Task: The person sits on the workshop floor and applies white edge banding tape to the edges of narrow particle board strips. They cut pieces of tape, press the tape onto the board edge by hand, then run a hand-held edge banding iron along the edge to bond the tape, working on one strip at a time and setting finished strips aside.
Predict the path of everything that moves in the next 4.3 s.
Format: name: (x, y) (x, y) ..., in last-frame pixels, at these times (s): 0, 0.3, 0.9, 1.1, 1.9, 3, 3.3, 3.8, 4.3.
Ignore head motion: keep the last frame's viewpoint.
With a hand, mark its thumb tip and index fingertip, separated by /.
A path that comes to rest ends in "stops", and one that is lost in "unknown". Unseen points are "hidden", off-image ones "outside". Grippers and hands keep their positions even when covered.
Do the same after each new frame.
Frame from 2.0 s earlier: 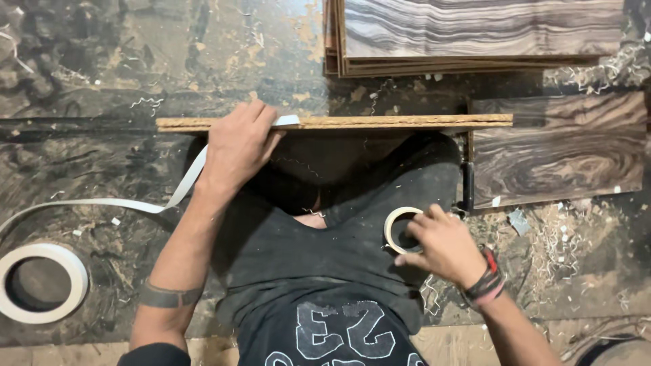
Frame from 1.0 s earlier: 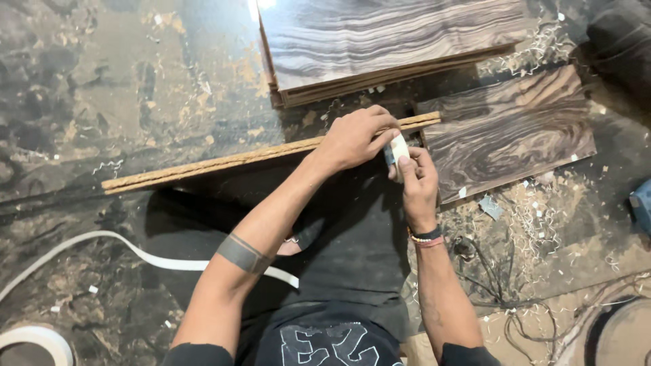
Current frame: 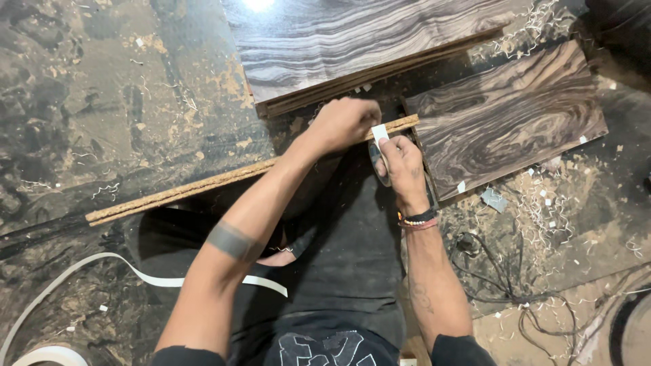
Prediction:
pair of laminated particle board panels: (254, 171) (252, 168) (248, 154) (247, 151) (250, 165) (308, 152) (308, 153) (316, 151) (309, 148)
masking tape roll: (380, 161) (379, 152) (376, 149) (375, 148) (349, 171) (321, 175) (319, 183) (317, 179) (315, 174)
left hand: (370, 126)/(371, 119) (359, 138)/(373, 118) (374, 120)/(361, 113) (378, 113)/(367, 108) (352, 135)/(350, 122) (322, 169)/(315, 163) (321, 155)/(314, 150) (312, 140)/(306, 139) (304, 157)/(313, 138)
right hand: (383, 140)/(382, 152) (385, 132)/(380, 147) (377, 120)/(377, 138) (377, 121)/(374, 136) (368, 161)/(355, 153) (326, 182)/(323, 167) (327, 169)/(317, 173) (319, 154)/(315, 174) (324, 159)/(317, 177)

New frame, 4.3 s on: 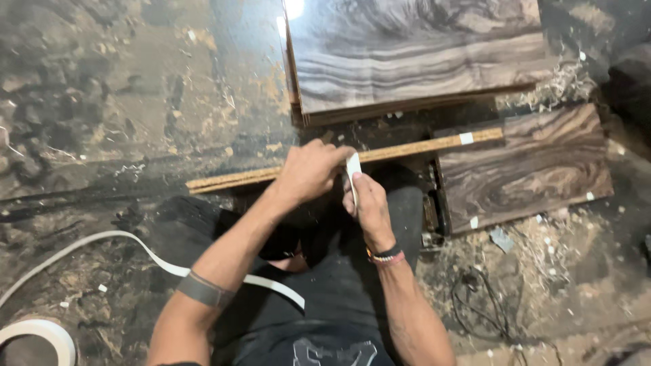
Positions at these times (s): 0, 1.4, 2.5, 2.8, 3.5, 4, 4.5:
pair of laminated particle board panels: (346, 163) (343, 159) (370, 169) (379, 165) (374, 167) stops
masking tape roll: (352, 189) (333, 204) (277, 220) (277, 218) (278, 221) (275, 221) (333, 218)
left hand: (340, 170)/(351, 154) (235, 184)/(226, 170) (259, 178)/(253, 172) (269, 177)/(263, 170) (256, 201)/(259, 186) (271, 200)/(257, 195) (271, 203)/(258, 190)
right hand: (358, 176)/(347, 192) (327, 214)/(319, 205) (265, 198)/(262, 218) (266, 196)/(262, 215) (273, 204)/(268, 222) (279, 199)/(269, 220) (318, 242)/(323, 236)

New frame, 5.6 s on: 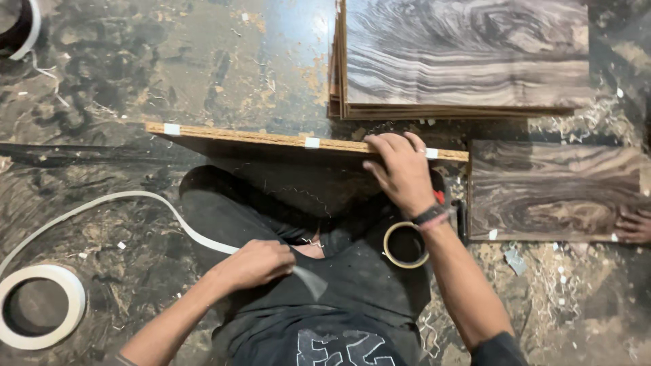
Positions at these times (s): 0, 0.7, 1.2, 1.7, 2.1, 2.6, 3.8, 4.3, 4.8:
pair of laminated particle board panels: (307, 145) (331, 160) (331, 159) (327, 162) (317, 158) (323, 160) (313, 162) (316, 162) (319, 163)
white edge banding tape: (191, 234) (220, 217) (207, 221) (229, 151) (238, 147) (256, 151) (222, 150) (220, 149) (206, 150)
metal iron with black handle: (459, 224) (459, 224) (459, 224) (459, 224) (459, 224) (462, 227) (481, 157) (506, 157) (455, 154)
left hand: (292, 273)/(290, 266) (371, 181)/(386, 162) (307, 167)/(317, 155) (217, 147)/(219, 121) (460, 170)/(464, 161) (455, 166)/(462, 160) (409, 164)/(405, 161) (385, 164)/(383, 160) (369, 165)/(369, 158)
right hand: (369, 162)/(370, 140) (393, 181)/(393, 157) (456, 165)/(455, 148) (468, 168)/(471, 150) (465, 165)/(466, 145) (450, 205)/(449, 213) (478, 124)/(490, 128) (516, 127)/(513, 127) (466, 123)/(473, 130)

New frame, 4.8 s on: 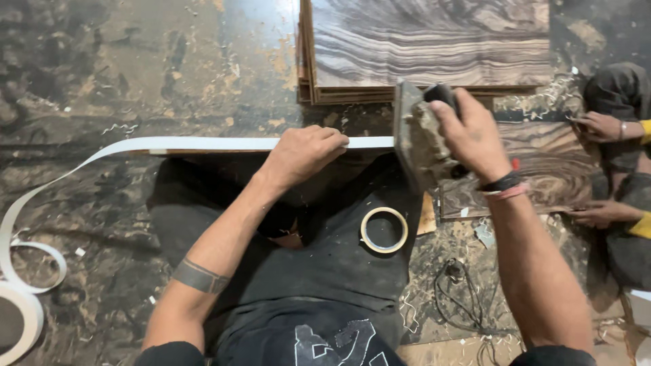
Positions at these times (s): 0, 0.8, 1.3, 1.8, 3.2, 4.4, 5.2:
pair of laminated particle board panels: (290, 151) (306, 153) (308, 152) (289, 148) (275, 156) (279, 159) (291, 154)
white edge banding tape: (163, 143) (162, 150) (141, 146) (100, 161) (50, 179) (67, 207) (7, 178)
metal iron with black handle: (427, 135) (484, 138) (363, 138) (285, 139) (174, 146) (145, 153) (153, 148)
left hand: (342, 151)/(342, 143) (290, 154)/(288, 148) (273, 152)/(268, 150) (193, 150)/(188, 145) (142, 142)/(134, 127) (124, 173)/(121, 160) (149, 145)/(144, 119)
right hand: (436, 103)/(443, 110) (498, 112)/(493, 105) (364, 108)/(368, 116) (281, 110)/(285, 110) (161, 98)/(177, 103) (148, 93)/(164, 101) (142, 100)/(158, 104)

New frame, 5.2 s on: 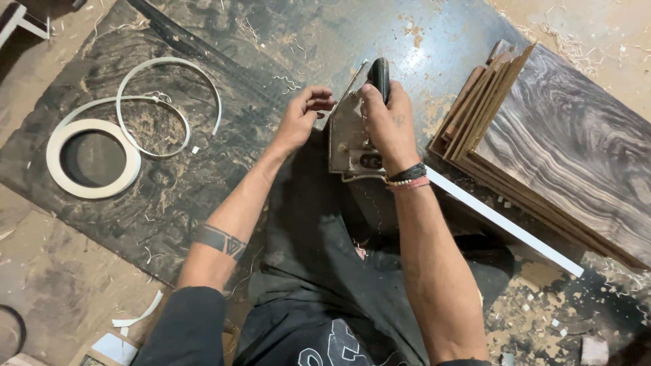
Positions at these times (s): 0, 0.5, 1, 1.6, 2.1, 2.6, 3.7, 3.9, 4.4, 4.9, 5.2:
pair of laminated particle board panels: (442, 193) (442, 192) (449, 196) (459, 196) (464, 201) (481, 206) (449, 199) (434, 201) (436, 204) (450, 198) (423, 201)
metal iron with black handle: (359, 124) (477, 197) (466, 188) (496, 198) (638, 304) (488, 311) stops
left hand: (316, 111)/(330, 91) (333, 118)/(339, 106) (330, 117)/(334, 108) (318, 116)/(324, 105) (312, 112)/(315, 104) (318, 104)/(318, 99) (366, 97)/(347, 89) (444, 162)/(434, 129) (392, 123)/(392, 94) (382, 112)/(372, 108) (433, 156)/(421, 150)
right hand: (366, 85)/(368, 93) (491, 174)/(487, 176) (469, 159)/(463, 160) (469, 167)/(464, 163) (640, 290)/(634, 295) (473, 288)/(473, 291) (495, 205)/(515, 185) (543, 233)/(558, 217) (531, 231)/(522, 227) (457, 167)/(456, 163) (566, 234)/(544, 238)

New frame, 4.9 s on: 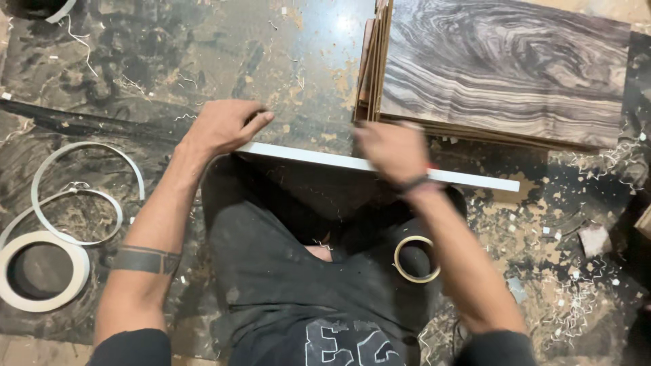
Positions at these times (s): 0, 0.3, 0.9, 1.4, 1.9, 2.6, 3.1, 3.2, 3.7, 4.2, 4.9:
left hand: (268, 115)/(263, 114) (337, 134)/(331, 131) (272, 164)/(278, 125) (271, 142)/(272, 126) (454, 158)/(433, 133) (242, 102)/(252, 115) (283, 137)/(281, 115) (334, 168)/(341, 134) (275, 163)/(265, 118) (265, 161)/(256, 127) (359, 184)/(368, 138)
right hand: (364, 135)/(366, 130) (503, 150)/(489, 161) (467, 146)/(468, 126) (401, 175)/(399, 132) (471, 171)/(477, 142) (255, 163)/(260, 115) (495, 153)/(506, 130) (535, 148)/(530, 124) (467, 147)/(476, 126) (404, 163)/(409, 131) (403, 148)/(400, 135)

